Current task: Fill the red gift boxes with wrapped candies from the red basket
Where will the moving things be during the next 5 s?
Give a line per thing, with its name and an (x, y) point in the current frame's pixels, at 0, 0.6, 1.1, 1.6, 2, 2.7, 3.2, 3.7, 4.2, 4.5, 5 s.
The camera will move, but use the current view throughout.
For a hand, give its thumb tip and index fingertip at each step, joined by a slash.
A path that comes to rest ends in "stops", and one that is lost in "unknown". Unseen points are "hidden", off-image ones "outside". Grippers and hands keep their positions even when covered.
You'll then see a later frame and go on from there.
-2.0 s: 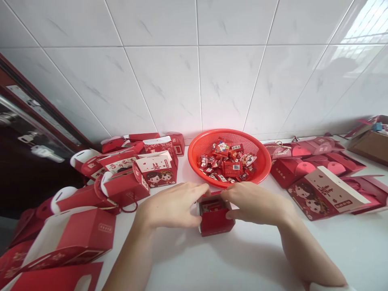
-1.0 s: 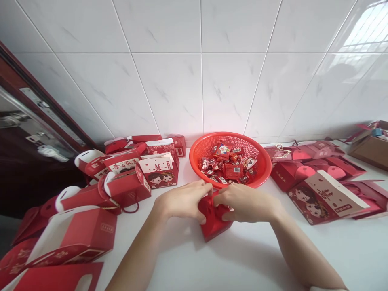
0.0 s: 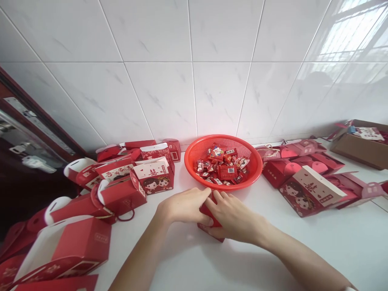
small red gift box with gold emblem: (213, 220) (227, 219) (227, 220) (270, 201) (279, 197) (287, 199) (288, 197) (289, 197) (293, 196) stops
red and cream gift box with cartoon couple: (154, 177) (154, 177) (154, 177) (154, 177) (154, 177) (154, 177) (154, 177) (154, 177) (168, 172) (167, 174) (186, 206)
left hand: (210, 225)/(208, 207) (206, 209)/(205, 194) (220, 219)/(215, 212) (209, 209)/(208, 195) (198, 200)/(197, 185) (115, 161)/(115, 154) (95, 159)/(93, 152) (138, 166)/(142, 165) (154, 164)/(153, 168) (155, 158)/(154, 166) (179, 167)/(178, 171)
right hand: (208, 224)/(206, 206) (226, 228)/(222, 199) (228, 241)/(218, 205) (269, 202)/(266, 185) (277, 193)/(281, 179) (284, 189)/(290, 177) (283, 187)/(288, 178) (281, 186)/(282, 177) (273, 188)/(273, 182) (271, 189)/(270, 183) (240, 191)/(237, 183)

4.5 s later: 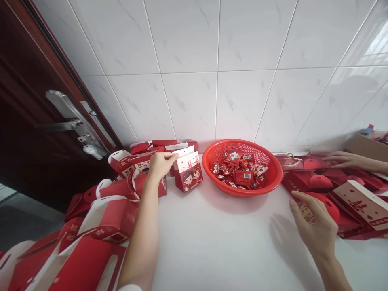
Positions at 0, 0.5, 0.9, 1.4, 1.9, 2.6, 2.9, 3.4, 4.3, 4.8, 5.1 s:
red and cream gift box with cartoon couple: (188, 170) (205, 199) (222, 197) (224, 203) (228, 216) (231, 215) (233, 217) (233, 208) (233, 206) (232, 205) (230, 205)
left hand: (179, 155)/(177, 162) (201, 163)/(200, 167) (216, 180)/(216, 180) (213, 194)/(221, 185) (208, 219)/(224, 213) (212, 210)/(228, 213) (205, 216)/(231, 209) (216, 200)/(227, 205) (210, 208)/(237, 195) (207, 203)/(233, 193) (208, 195)/(228, 188)
right hand: (291, 199)/(291, 193) (257, 194)/(254, 186) (230, 179)/(244, 191) (232, 190)/(247, 194) (235, 214)/(238, 212) (240, 212)/(238, 211) (256, 213)/(239, 197) (249, 211)/(240, 198) (258, 204)/(246, 197) (258, 202)/(245, 192) (254, 201)/(248, 193)

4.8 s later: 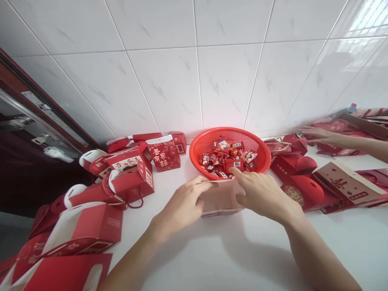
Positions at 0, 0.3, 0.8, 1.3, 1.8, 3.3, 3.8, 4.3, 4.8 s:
red and cream gift box with cartoon couple: (221, 198) (219, 197) (217, 199) (216, 219) (215, 222) (200, 221) (206, 216) (219, 199) (209, 182)
left hand: (194, 199)/(222, 186) (195, 190)/(216, 181) (194, 189)/(212, 183) (198, 184)/(209, 187) (196, 184)/(209, 186) (193, 179)/(199, 180) (193, 178)/(200, 178) (203, 179)/(206, 166) (195, 168)/(190, 153)
right hand: (247, 192)/(234, 182) (243, 191)/(237, 183) (240, 188)/(235, 184) (237, 186)/(218, 173) (236, 184)/(218, 179) (214, 201)/(203, 178) (216, 187)/(209, 184) (231, 169)/(222, 159) (218, 180)/(212, 168)

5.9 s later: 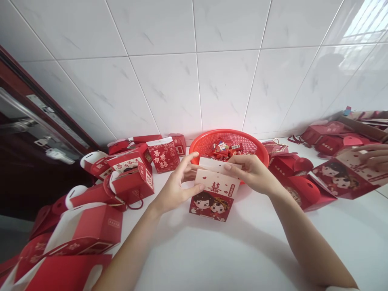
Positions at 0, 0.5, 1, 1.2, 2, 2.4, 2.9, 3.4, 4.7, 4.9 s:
red and cream gift box with cartoon couple: (213, 191) (216, 202) (220, 217) stops
dusky red gift box with cord handle: (276, 149) (276, 149) (276, 149) (276, 149) (276, 149) (276, 149) (276, 149) (276, 149) (310, 160) (324, 164)
left hand: (206, 185)/(200, 156) (209, 180)/(207, 192) (217, 202)/(217, 207) (219, 205)/(219, 211) (216, 163)/(215, 155) (215, 174)/(214, 164) (218, 166)/(217, 163) (215, 148)/(219, 146) (213, 150)/(217, 146) (213, 150)/(217, 146)
right hand: (223, 165)/(229, 177) (214, 175)/(228, 187) (238, 155)/(240, 146) (234, 165)/(237, 147) (240, 181)/(229, 165) (239, 180)/(228, 166) (238, 181)/(227, 166) (232, 170)/(227, 164) (310, 152)/(323, 146) (323, 161)/(339, 147)

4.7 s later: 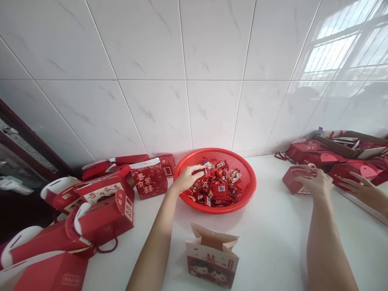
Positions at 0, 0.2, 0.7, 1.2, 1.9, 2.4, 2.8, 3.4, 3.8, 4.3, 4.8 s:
dusky red gift box with cord handle: (299, 179) (312, 182) (325, 175) stops
red wrapped candy with rectangular label: hidden hidden hidden hidden hidden (205, 195) (203, 189) (208, 176) (207, 177) (211, 176) (213, 177)
left hand: (204, 172)/(208, 167) (204, 173)/(208, 167) (205, 175)/(209, 171) (203, 184)/(211, 181) (201, 209)/(209, 197) (203, 206)/(209, 204) (208, 179)/(213, 181) (206, 165)/(210, 167) (204, 163)/(204, 174) (209, 180)/(209, 174) (213, 180)/(212, 175)
right hand: (298, 171)/(308, 164) (311, 179)/(322, 165) (275, 151)/(280, 141) (226, 201)/(219, 188) (232, 179)/(226, 176) (225, 188)/(224, 183) (220, 184)/(216, 178) (212, 176)/(220, 182) (212, 178)/(224, 183) (210, 181)/(210, 170) (213, 177)/(215, 177)

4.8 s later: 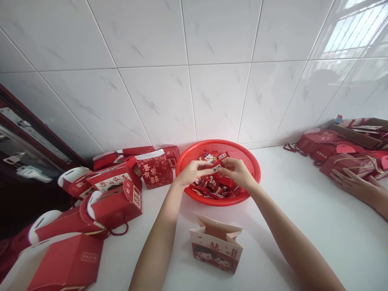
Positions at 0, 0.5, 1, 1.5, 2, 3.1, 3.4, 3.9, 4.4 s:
red wrapped candy with rectangular label: (217, 168) (221, 171) (223, 172) (225, 171) (225, 173) (226, 172) (225, 172) (228, 166) (229, 165)
red wrapped candy with round white label: hidden hidden (209, 186) (211, 178) (210, 168) (213, 171) (211, 166) (214, 164) (218, 172)
left hand: (217, 171)/(216, 167) (210, 188)/(214, 180) (209, 196)/(218, 188) (219, 182)/(218, 182) (215, 163)/(215, 162) (214, 173)/(212, 176) (215, 164)/(214, 166) (213, 166)/(212, 157) (216, 175)/(215, 163)
right hand: (216, 168)/(219, 169) (223, 167)/(227, 169) (223, 167)/(228, 169) (220, 166)/(227, 170) (217, 167)/(221, 172) (217, 168)/(223, 170) (217, 168)/(223, 169) (222, 159)/(228, 163) (222, 162)/(224, 162)

